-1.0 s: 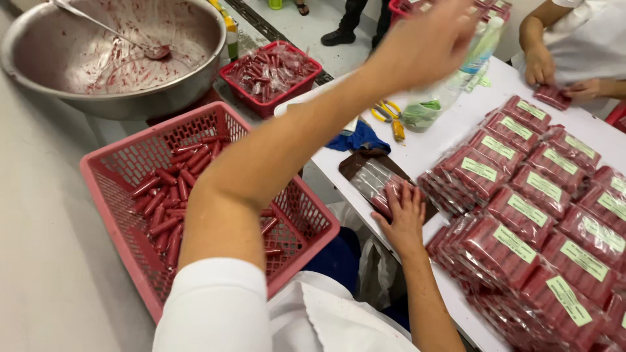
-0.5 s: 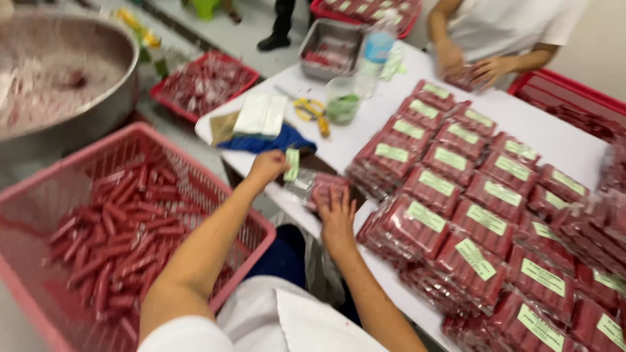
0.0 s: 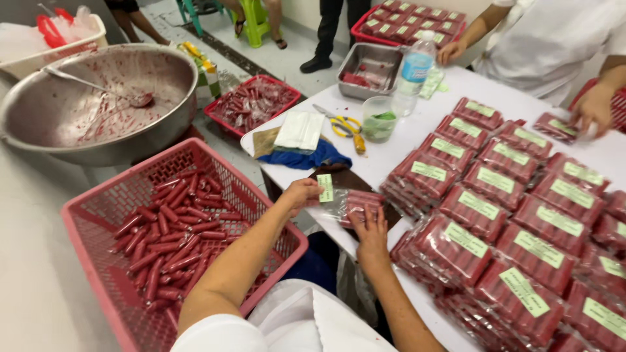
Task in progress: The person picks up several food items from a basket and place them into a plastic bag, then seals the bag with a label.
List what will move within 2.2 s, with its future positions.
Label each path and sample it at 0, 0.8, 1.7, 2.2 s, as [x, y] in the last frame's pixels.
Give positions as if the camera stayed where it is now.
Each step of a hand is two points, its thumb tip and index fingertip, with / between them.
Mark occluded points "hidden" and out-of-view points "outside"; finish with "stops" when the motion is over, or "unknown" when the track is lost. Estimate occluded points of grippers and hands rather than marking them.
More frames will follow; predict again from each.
light green paper label: [326, 188] [324, 198] [361, 197] [363, 212]
left hand: [324, 189]/[320, 188] [319, 200]/[319, 200] [335, 196]/[337, 209] [328, 214]/[325, 214]
right hand: [367, 241]/[348, 216] [370, 235]/[376, 202] [372, 203]/[362, 179] [342, 187]/[341, 185]

